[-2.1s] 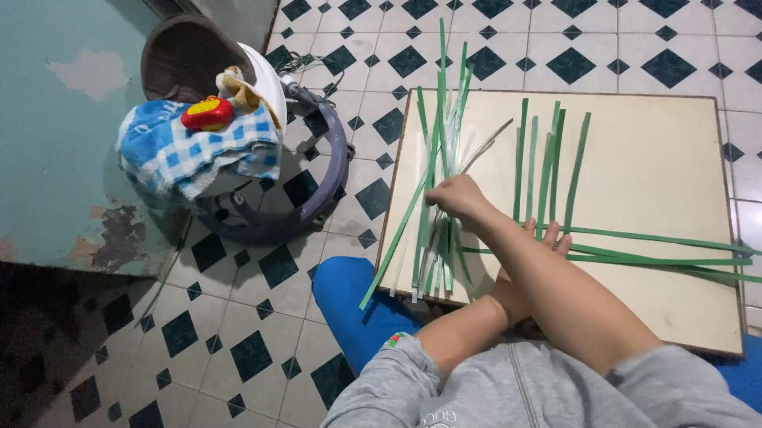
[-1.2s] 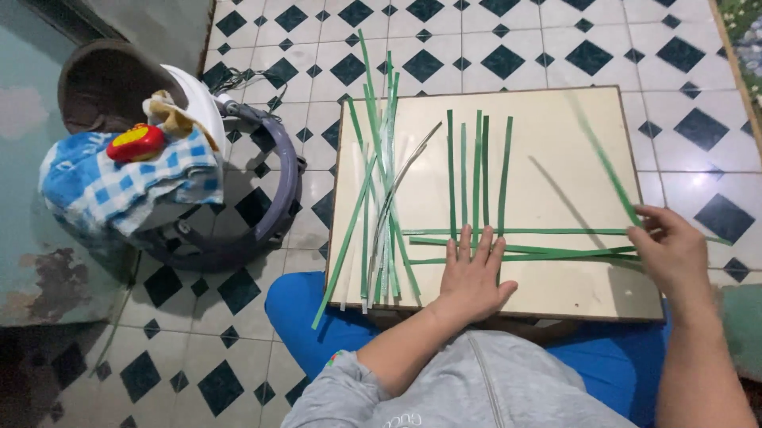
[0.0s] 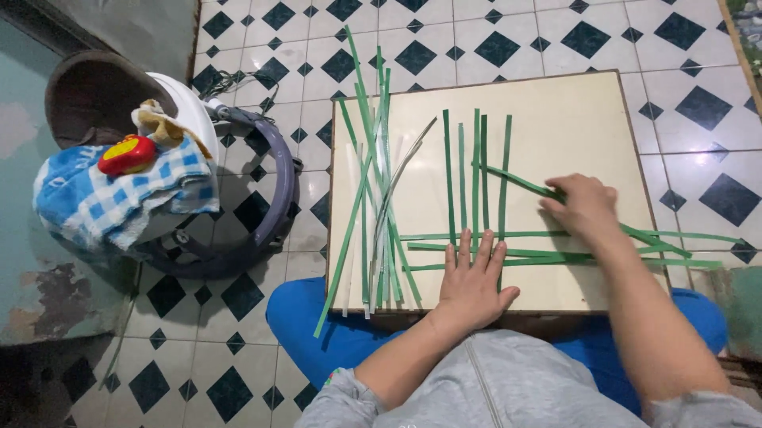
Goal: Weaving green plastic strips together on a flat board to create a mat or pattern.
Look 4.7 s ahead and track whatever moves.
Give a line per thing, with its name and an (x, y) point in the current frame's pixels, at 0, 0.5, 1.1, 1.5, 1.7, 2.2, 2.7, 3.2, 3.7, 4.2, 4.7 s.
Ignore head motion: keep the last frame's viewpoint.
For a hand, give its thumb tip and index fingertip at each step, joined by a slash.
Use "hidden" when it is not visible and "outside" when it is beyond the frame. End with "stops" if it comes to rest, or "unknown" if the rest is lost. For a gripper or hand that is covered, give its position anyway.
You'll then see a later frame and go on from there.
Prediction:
green plastic strip: (583, 204) (616, 187) (624, 229) (626, 234) (623, 232) (623, 206) (592, 193) (596, 207) (596, 207) (597, 213) (602, 217)
right hand: (543, 199)/(549, 185) (574, 173)/(571, 174) (581, 229)/(575, 227) (582, 234)/(576, 233) (567, 229)/(562, 226) (551, 186)/(546, 182) (532, 202)/(530, 194) (486, 205)/(484, 201) (482, 211)/(483, 212) (485, 203)/(487, 211) (487, 204)/(493, 205)

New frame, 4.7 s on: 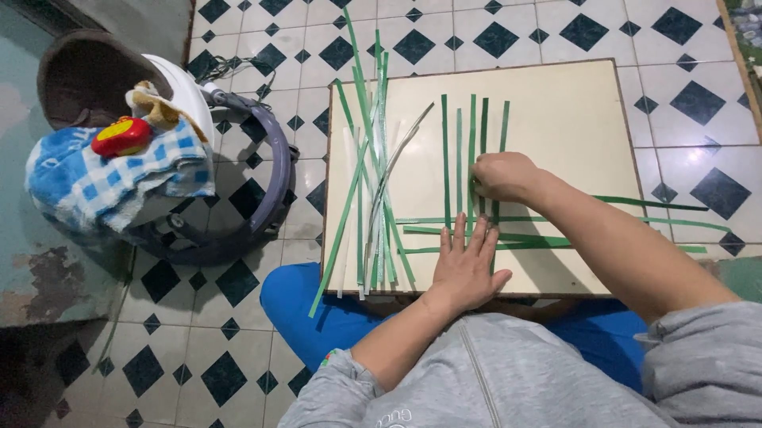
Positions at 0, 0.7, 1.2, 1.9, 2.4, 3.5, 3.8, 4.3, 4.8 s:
green plastic strip: (591, 199) (591, 205) (578, 154) (567, 163) (583, 168) (570, 176) (572, 183) stops
right hand: (480, 187)/(485, 187) (477, 190)/(482, 192) (482, 179)/(481, 175) (540, 157)/(538, 154) (524, 158)/(523, 151) (517, 174)/(509, 167) (514, 183)/(506, 177) (511, 190)/(507, 180) (520, 189)/(520, 185)

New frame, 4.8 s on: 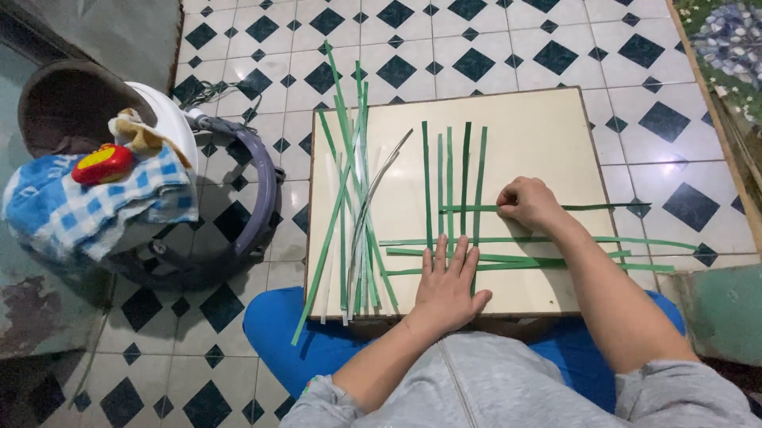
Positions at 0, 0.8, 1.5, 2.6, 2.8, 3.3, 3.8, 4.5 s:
green plastic strip: (545, 208) (541, 213) (541, 213) (583, 208) (583, 199) (571, 184) (542, 208) (540, 202)
right hand: (500, 211)/(499, 207) (492, 211)/(487, 204) (491, 217)/(486, 211) (507, 209)/(501, 205) (506, 206)/(502, 202) (494, 194)/(488, 191) (492, 206)/(487, 199) (438, 198)/(432, 194)

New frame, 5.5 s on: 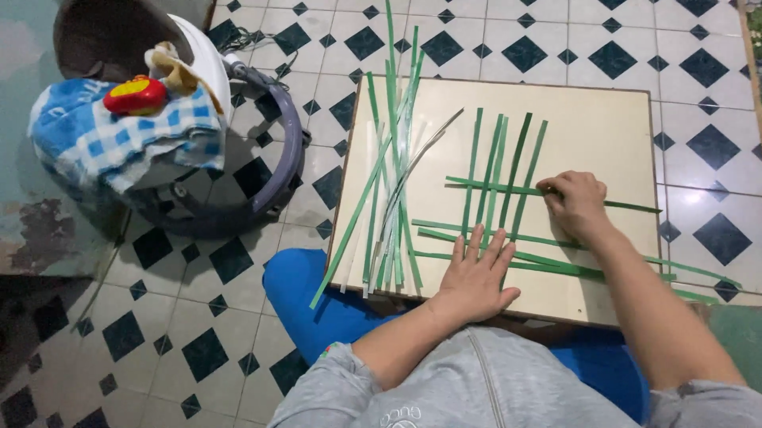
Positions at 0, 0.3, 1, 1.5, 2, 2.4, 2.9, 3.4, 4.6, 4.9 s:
green plastic strip: (552, 194) (528, 217) (523, 231) (523, 228) (526, 229) (522, 228) (525, 226) (521, 218) (522, 225) (524, 225)
green plastic strip: (467, 204) (467, 204) (467, 204) (467, 204) (467, 204) (467, 204) (467, 204) (467, 204) (467, 204) (451, 205)
left hand: (522, 289)/(512, 246) (522, 290)/(511, 247) (521, 288)/(508, 247) (524, 281)/(502, 235) (523, 281)/(501, 234) (522, 280)/(501, 234) (521, 278)/(501, 231) (527, 278)/(503, 234) (524, 281)/(501, 235) (529, 281)/(507, 233)
right hand: (546, 195)/(541, 184) (518, 211)/(511, 208) (509, 219)/(504, 227) (505, 220)/(503, 224) (518, 254)/(502, 221) (510, 259)/(500, 223) (497, 229)/(492, 212) (449, 220)/(438, 215) (495, 218)/(490, 214) (442, 214)/(444, 214)

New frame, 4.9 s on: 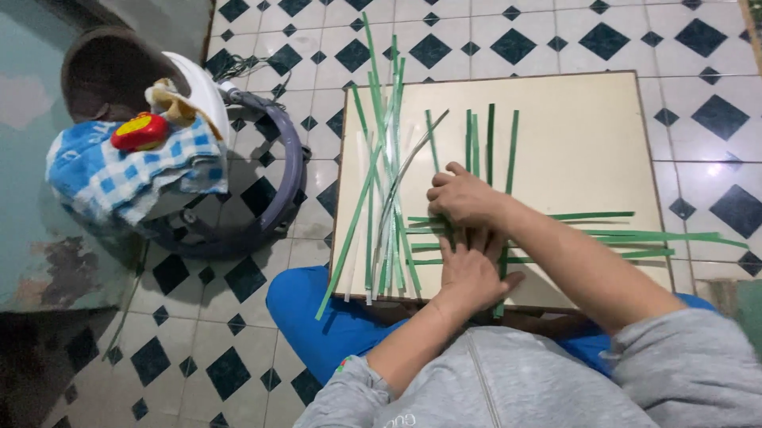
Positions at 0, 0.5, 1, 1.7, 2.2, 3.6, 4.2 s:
left hand: (528, 273)/(504, 227) (523, 272)/(504, 227) (523, 272)/(503, 229) (522, 275)/(503, 231) (527, 274)/(502, 230) (521, 272)/(501, 232) (510, 280)/(496, 249)
right hand: (440, 214)/(442, 214) (466, 199)/(461, 202) (513, 223)/(506, 220) (498, 200)/(495, 181) (470, 205)/(463, 187) (490, 201)/(488, 184) (405, 219)/(403, 216)

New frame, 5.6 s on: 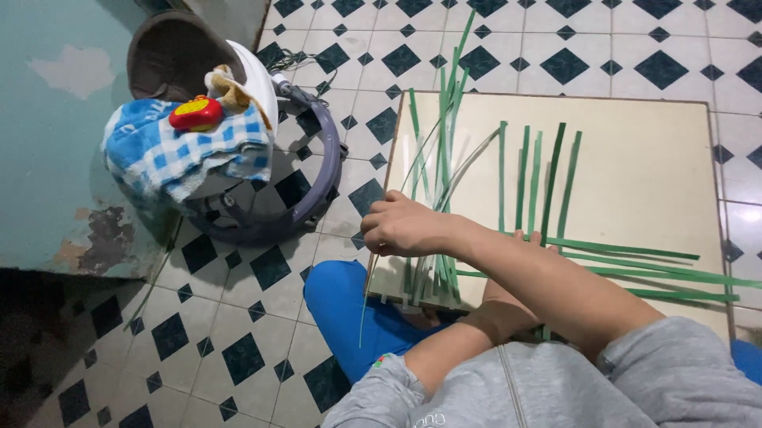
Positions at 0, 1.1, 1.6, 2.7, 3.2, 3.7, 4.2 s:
long light green plastic strip: (393, 204) hidden (758, 263) (727, 233) (725, 246) (719, 230) hidden
right hand: (379, 254)/(383, 248) outside/(736, 2) (686, 235)/(671, 234) (654, 203)/(642, 199) (626, 230)/(623, 221) (581, 232)/(578, 225) (553, 235)/(555, 232)

